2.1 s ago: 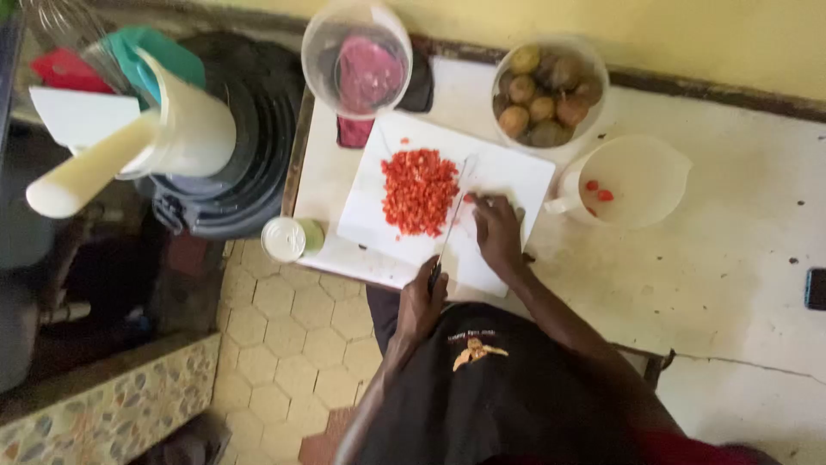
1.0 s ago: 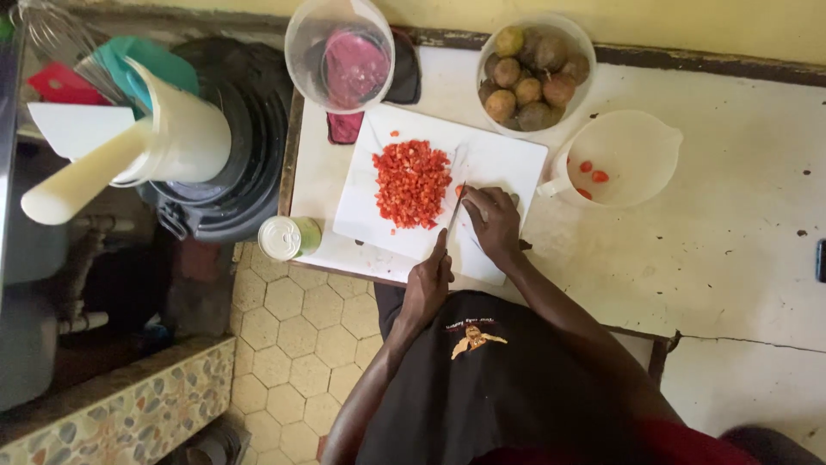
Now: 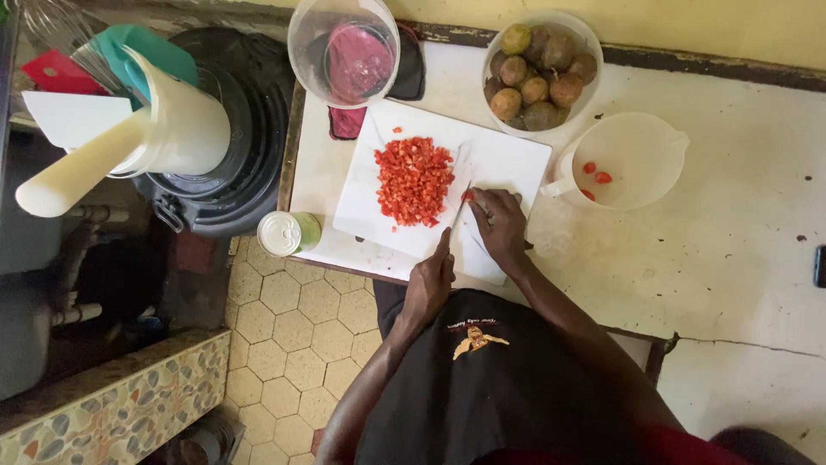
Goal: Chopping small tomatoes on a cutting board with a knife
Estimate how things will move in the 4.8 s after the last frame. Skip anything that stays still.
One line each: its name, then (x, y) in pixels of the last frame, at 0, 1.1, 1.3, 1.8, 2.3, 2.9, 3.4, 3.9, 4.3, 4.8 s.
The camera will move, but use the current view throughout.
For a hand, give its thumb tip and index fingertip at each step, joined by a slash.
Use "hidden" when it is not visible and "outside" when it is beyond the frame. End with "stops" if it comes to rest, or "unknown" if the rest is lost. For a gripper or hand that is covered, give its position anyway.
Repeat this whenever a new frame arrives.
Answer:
kitchen knife with black handle: (453, 223) (451, 229) (445, 239) (434, 234) (439, 232) (444, 226) (441, 233) (448, 224) (442, 239) (448, 227)
left hand: (448, 259)/(450, 230) (441, 269)/(444, 238) (435, 278)/(438, 249) (427, 277)/(428, 246) (432, 273)/(434, 242) (436, 265)/(439, 235) (434, 275)/(435, 245) (441, 262)/(443, 232) (434, 277)/(436, 249) (440, 264)/(443, 235)
right hand: (469, 202)/(471, 192) (468, 197)/(468, 189) (477, 190)/(467, 176) (466, 206)/(458, 203) (455, 209)/(454, 200) (460, 207)/(455, 201) stops

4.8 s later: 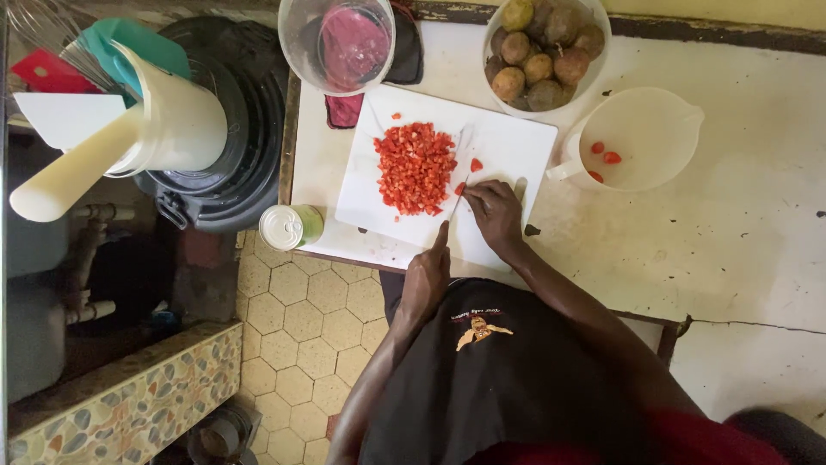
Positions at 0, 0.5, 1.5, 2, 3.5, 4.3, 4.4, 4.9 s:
kitchen knife with black handle: (452, 214) (434, 230) (446, 215) (447, 214) (442, 226) (447, 228) (446, 228) (450, 220)
left hand: (445, 253)/(447, 222) (432, 269)/(430, 242) (440, 257)/(440, 227) (441, 256)/(442, 225) (434, 269)/(435, 239) (438, 270)/(440, 240) (438, 270)/(439, 240) (442, 261)/(443, 231)
right hand: (464, 192)/(464, 191) (476, 192)/(462, 174) (456, 195)/(456, 191) (455, 193)/(456, 190) (459, 196)/(463, 190) stops

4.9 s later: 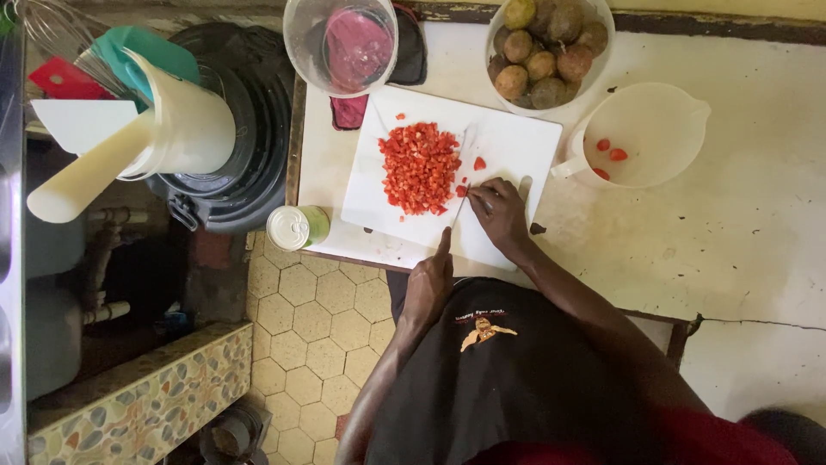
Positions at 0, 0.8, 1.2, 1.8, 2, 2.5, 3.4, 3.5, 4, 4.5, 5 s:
small red tomato half: (479, 164) (478, 170) (475, 187) stops
left hand: (447, 260)/(448, 230) (442, 261)/(442, 230) (448, 254)/(448, 224) (453, 254)/(457, 223) (451, 262)/(453, 232) (457, 247)/(461, 216) (456, 255)/(459, 223) (453, 262)/(456, 230) (448, 257)/(448, 226) (453, 252)/(455, 221) (453, 253)/(455, 223)
right hand: (467, 194)/(467, 193) (486, 177)/(473, 164) (473, 188)/(471, 181) (475, 189)/(472, 191) (476, 189)/(474, 190) (477, 188)/(475, 192) (480, 189)/(478, 190) (480, 188)/(478, 189) (471, 192)/(474, 184) stops

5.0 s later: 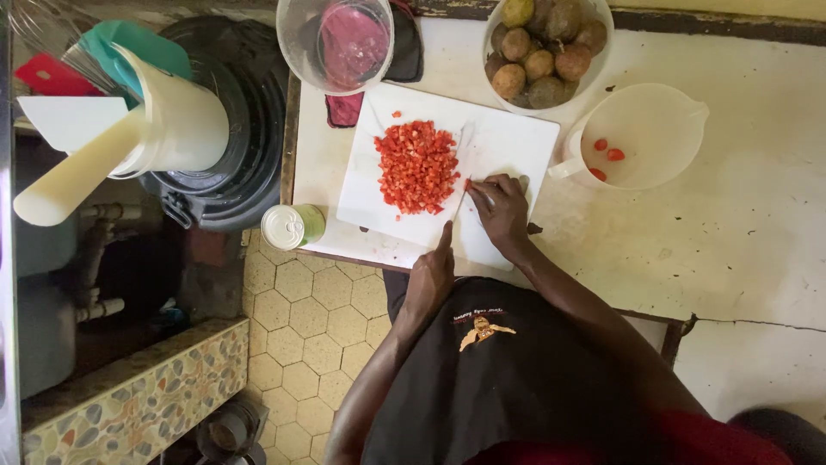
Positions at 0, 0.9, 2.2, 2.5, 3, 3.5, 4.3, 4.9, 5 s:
kitchen knife with black handle: (456, 212) (460, 207) (455, 211) (455, 216) (458, 210) (455, 222) (441, 209) (447, 197) (446, 199)
right hand: (468, 189)/(471, 184) (470, 188)/(472, 183) (471, 186)/(474, 185) (470, 185)/(476, 180) (469, 187)/(472, 186) (491, 180)/(481, 174) (550, 173)/(548, 171) (568, 145)/(582, 142) (573, 137)/(581, 138)

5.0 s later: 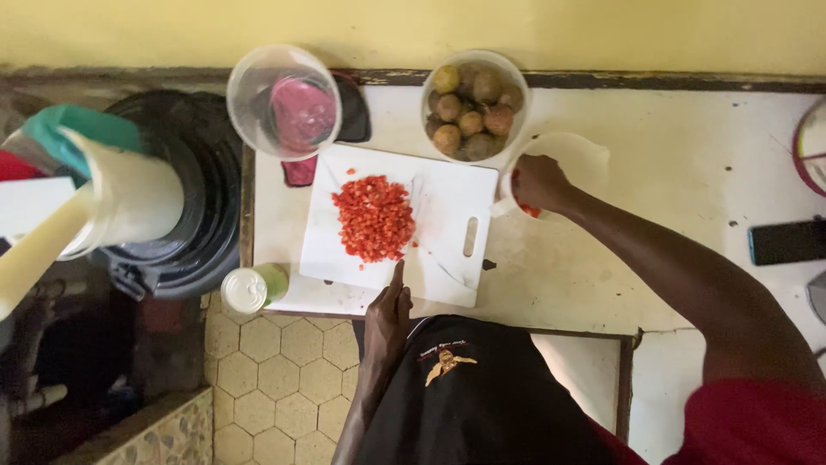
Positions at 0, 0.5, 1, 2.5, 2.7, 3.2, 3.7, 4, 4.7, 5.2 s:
kitchen knife with black handle: (404, 251) (415, 251) (412, 256) (414, 255) (419, 255) (423, 247) (409, 268) (394, 265) (417, 255) (420, 251)
left hand: (403, 292)/(399, 263) (407, 293)/(410, 262) (406, 297)/(407, 267) (411, 294)/(409, 266) (415, 294)/(414, 265) (423, 281)/(420, 256) (408, 308)/(407, 279) (397, 305)/(393, 276) (415, 297)/(413, 267) (418, 290)/(418, 260)
right hand: (513, 181)/(520, 181) (520, 183)/(524, 198) (525, 190)/(523, 188) (432, 232)/(430, 219) (433, 230)/(433, 223) (433, 230)/(434, 224) (434, 226)/(425, 220) (425, 225)/(421, 217) (427, 229)/(428, 219) (427, 228)/(428, 221)

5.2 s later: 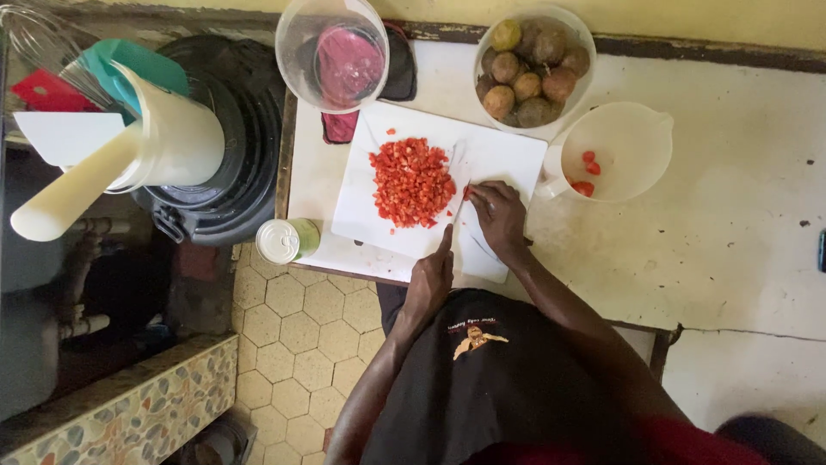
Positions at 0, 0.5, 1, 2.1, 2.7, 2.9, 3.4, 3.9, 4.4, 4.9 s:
kitchen knife with black handle: (456, 217) (453, 223) (459, 215) (460, 215) (446, 234) (434, 239) (427, 235) (440, 230) (444, 222) (447, 220)
left hand: (450, 257)/(453, 226) (448, 265)/(450, 233) (452, 255)/(455, 222) (452, 256)/(456, 225) (438, 277)/(439, 244) (429, 279)/(429, 248) (426, 278)/(425, 245) (433, 271)/(435, 239) (439, 262)/(440, 234) (442, 261)/(444, 231)
right hand: (466, 193)/(468, 186) (470, 192)/(469, 186) (473, 192)/(471, 190) (474, 194)/(472, 193) (456, 190)/(459, 178) (445, 192)/(446, 178) (485, 160)/(488, 145) (461, 203)/(462, 191) stops

